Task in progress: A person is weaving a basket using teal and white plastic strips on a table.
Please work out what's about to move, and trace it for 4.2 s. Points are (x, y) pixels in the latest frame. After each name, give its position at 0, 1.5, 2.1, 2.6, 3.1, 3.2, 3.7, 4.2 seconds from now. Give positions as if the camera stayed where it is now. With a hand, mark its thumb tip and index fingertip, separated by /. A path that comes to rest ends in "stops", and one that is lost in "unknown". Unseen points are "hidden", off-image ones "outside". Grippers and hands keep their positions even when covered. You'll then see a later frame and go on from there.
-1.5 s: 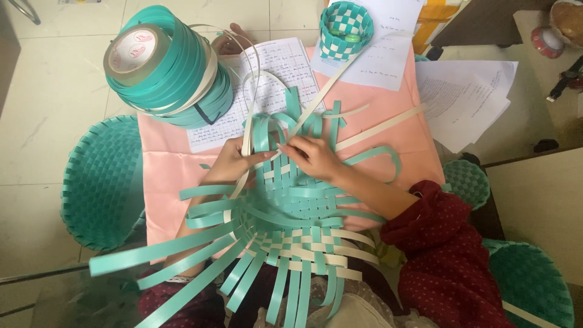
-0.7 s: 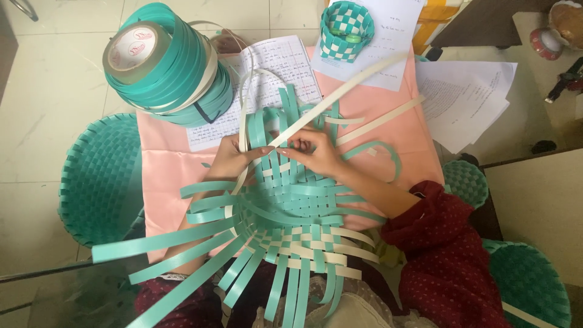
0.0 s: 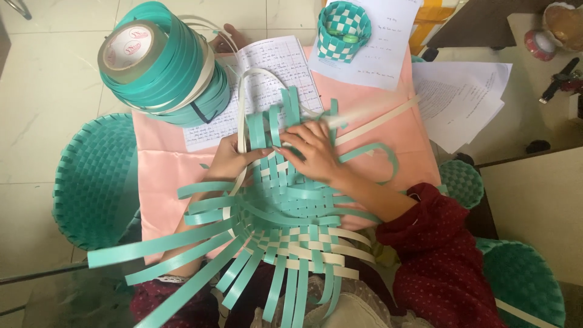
long white plastic strip: (346, 118) (373, 133) (371, 128) (363, 130) (361, 109) (365, 114) (362, 147) (362, 147)
left hand: (271, 151)/(263, 149) (285, 152)/(281, 148) (275, 148)/(269, 148) stops
right hand: (279, 148)/(282, 140) (293, 160)/(299, 159) (292, 157)/(303, 157) (297, 161)/(296, 151) (303, 142)/(309, 145) (309, 137)/(315, 148) (295, 142)/(295, 137) (289, 152)/(291, 125)

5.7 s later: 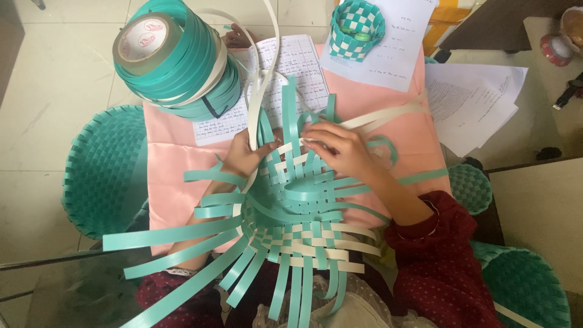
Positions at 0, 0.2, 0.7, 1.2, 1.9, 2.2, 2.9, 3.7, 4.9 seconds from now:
long white plastic strip: (364, 119) (365, 118) (365, 108) (376, 139) (380, 144) (383, 140) (368, 142) (339, 87) (349, 104)
left hand: (281, 144)/(275, 142) (281, 143)/(276, 141) (282, 144)/(277, 141) (283, 147)/(280, 142) (286, 151)/(287, 138) (286, 147)/(286, 133) (282, 148)/(281, 134) stops
right hand: (308, 141)/(303, 137) (311, 137)/(307, 131) (310, 140)/(319, 134) (308, 151)/(308, 146) (310, 156)/(307, 155) (315, 154)/(309, 144) (313, 140)/(317, 134) (309, 151)/(314, 143) (305, 143)/(303, 138)

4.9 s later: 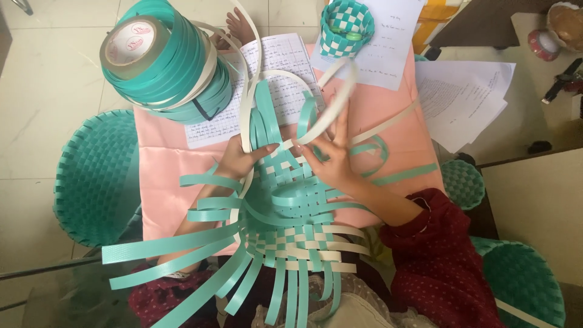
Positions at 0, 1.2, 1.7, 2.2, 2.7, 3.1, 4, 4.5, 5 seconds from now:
long white plastic strip: (339, 102) (356, 109) (365, 120) (362, 115) (359, 111) (372, 129) (381, 132) stops
right hand: (296, 142)/(294, 137) (294, 142)/(294, 134) (300, 139)/(304, 139) (310, 138)/(306, 135) (306, 149)/(301, 143) (297, 147)/(293, 143) (313, 124)/(321, 124) (304, 144)/(298, 137) (286, 144)/(293, 142)

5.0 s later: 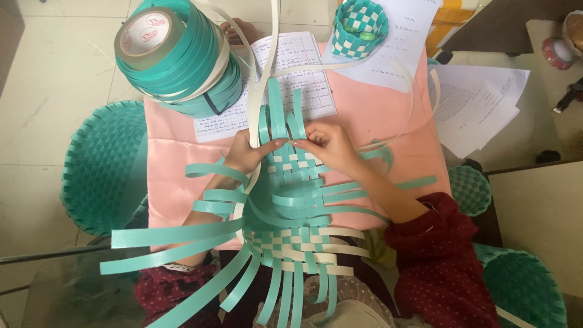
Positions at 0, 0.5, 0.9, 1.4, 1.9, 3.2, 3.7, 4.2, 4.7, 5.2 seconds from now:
left hand: (287, 140)/(283, 138) (283, 139)/(283, 136) (273, 135)/(278, 136) (257, 133)/(265, 129) (254, 129)/(258, 140) (249, 121)/(257, 140) (252, 126)/(253, 126) (258, 130)/(257, 117) (253, 131)/(248, 110) (264, 138)/(253, 112)
right hand: (297, 144)/(304, 141) (297, 142)/(298, 132) (296, 135)/(296, 137) (286, 152)/(289, 137) (287, 148)/(291, 123) (259, 168)/(253, 163) (263, 148)/(262, 143) (266, 144)/(259, 138) (266, 140)/(262, 128) (267, 138)/(263, 123)

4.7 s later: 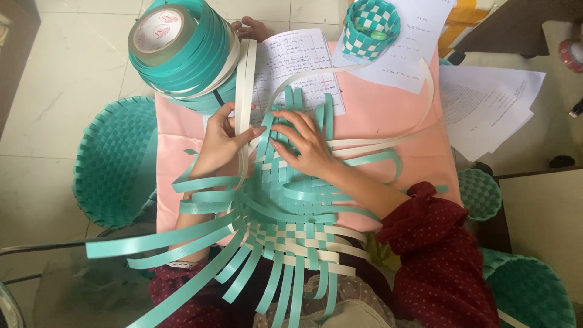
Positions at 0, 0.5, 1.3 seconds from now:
long white plastic strip: (394, 138) (393, 137) (387, 122)
left hand: (261, 130)/(256, 109) (271, 137)/(261, 111) (265, 132)/(256, 115)

